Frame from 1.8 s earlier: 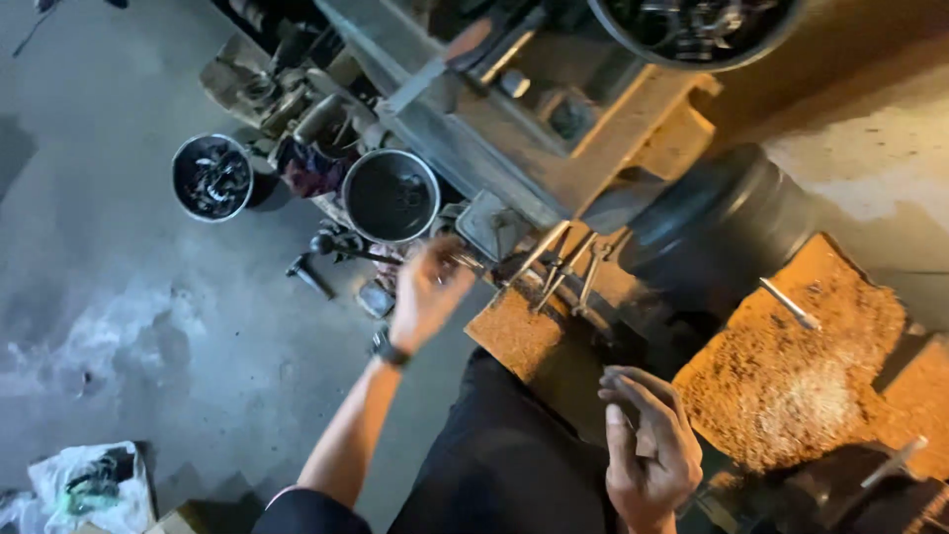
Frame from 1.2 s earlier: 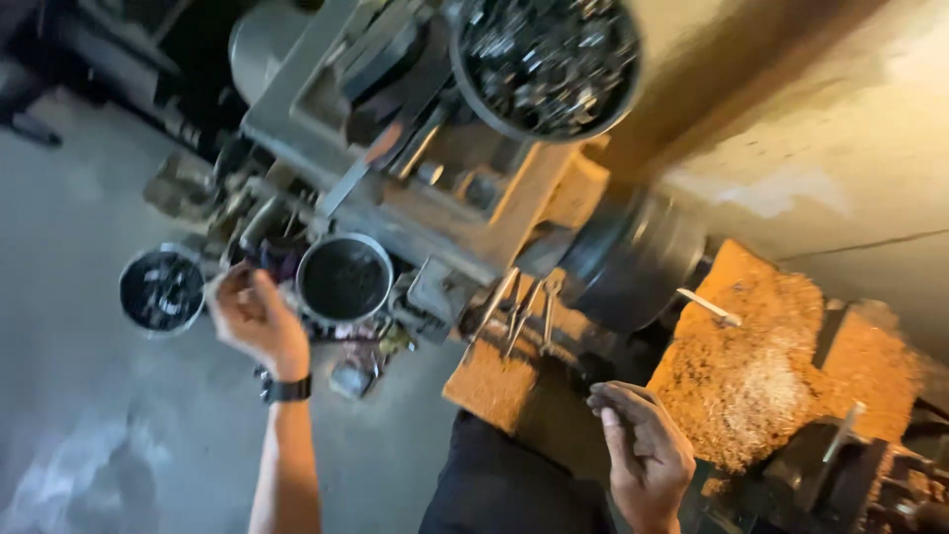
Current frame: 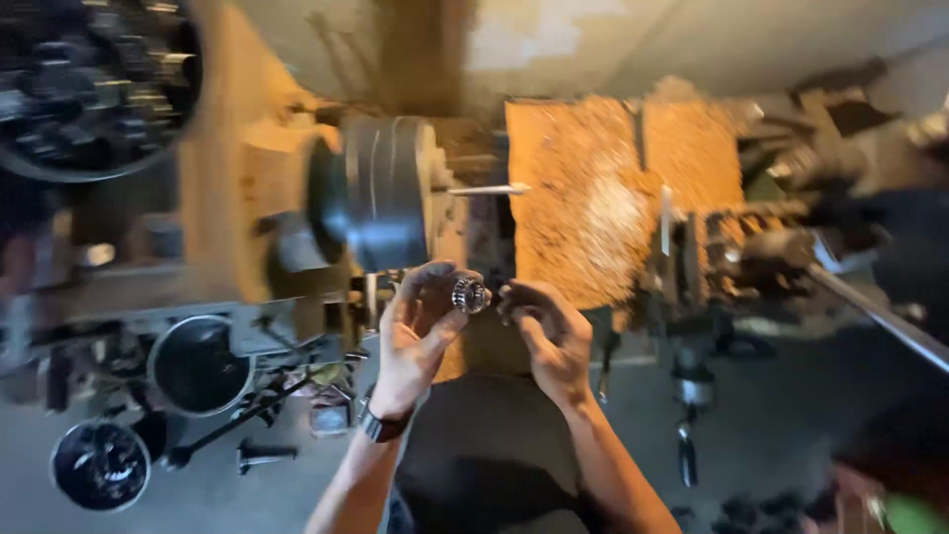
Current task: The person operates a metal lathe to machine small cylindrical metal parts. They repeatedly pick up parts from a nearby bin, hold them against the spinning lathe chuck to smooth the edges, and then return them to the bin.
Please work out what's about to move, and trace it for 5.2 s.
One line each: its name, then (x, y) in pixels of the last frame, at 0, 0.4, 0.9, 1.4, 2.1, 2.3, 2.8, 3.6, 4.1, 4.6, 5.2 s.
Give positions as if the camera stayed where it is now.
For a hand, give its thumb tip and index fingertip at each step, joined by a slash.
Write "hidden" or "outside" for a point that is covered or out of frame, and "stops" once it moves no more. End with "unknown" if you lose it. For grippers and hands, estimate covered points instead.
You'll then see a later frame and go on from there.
small metal bearing cage ring: (470, 295) (538, 269) (516, 187) (513, 183) (516, 185) (517, 186) hidden hidden hidden (514, 188) (514, 186)
left hand: (458, 315)/(444, 267) (529, 285)/(517, 246) (507, 201)/(513, 174) (511, 191)/(512, 171) stops
right hand: (519, 312)/(515, 287) (542, 273)/(540, 259) (517, 193)/(513, 184) (518, 188)/(507, 193) (518, 184)/(509, 200) (519, 191)/(509, 192) (516, 186)/(506, 194) (516, 185)/(505, 197) (518, 183)/(507, 200) (517, 188)/(506, 189) (516, 186)/(507, 205)

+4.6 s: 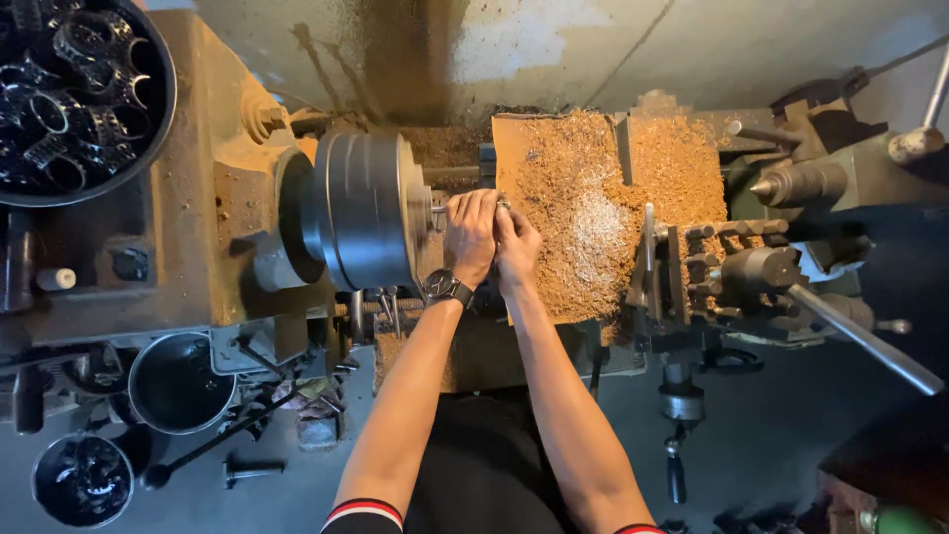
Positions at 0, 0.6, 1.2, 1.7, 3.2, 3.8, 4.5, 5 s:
small metal bearing cage ring: (501, 205) (501, 203) (501, 201) (502, 199) (501, 202) (502, 200) (503, 199) (524, 233)

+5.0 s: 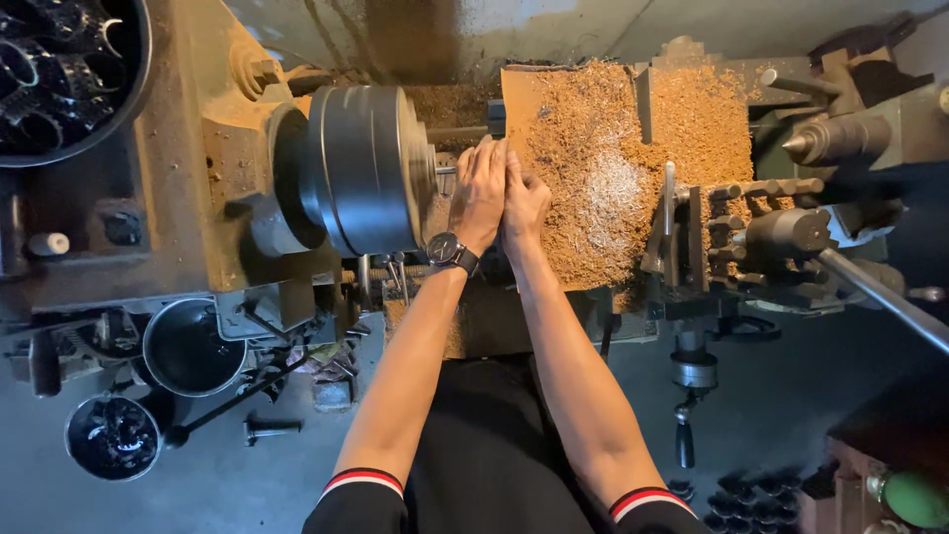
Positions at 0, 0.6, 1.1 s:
small metal bearing cage ring: (532, 194) (566, 250) (555, 256)
left hand: (499, 172)/(501, 137) (528, 260)/(536, 250) (534, 266)/(544, 254)
right hand: (512, 157)/(499, 173) (554, 261)/(576, 233) (550, 270)/(568, 238)

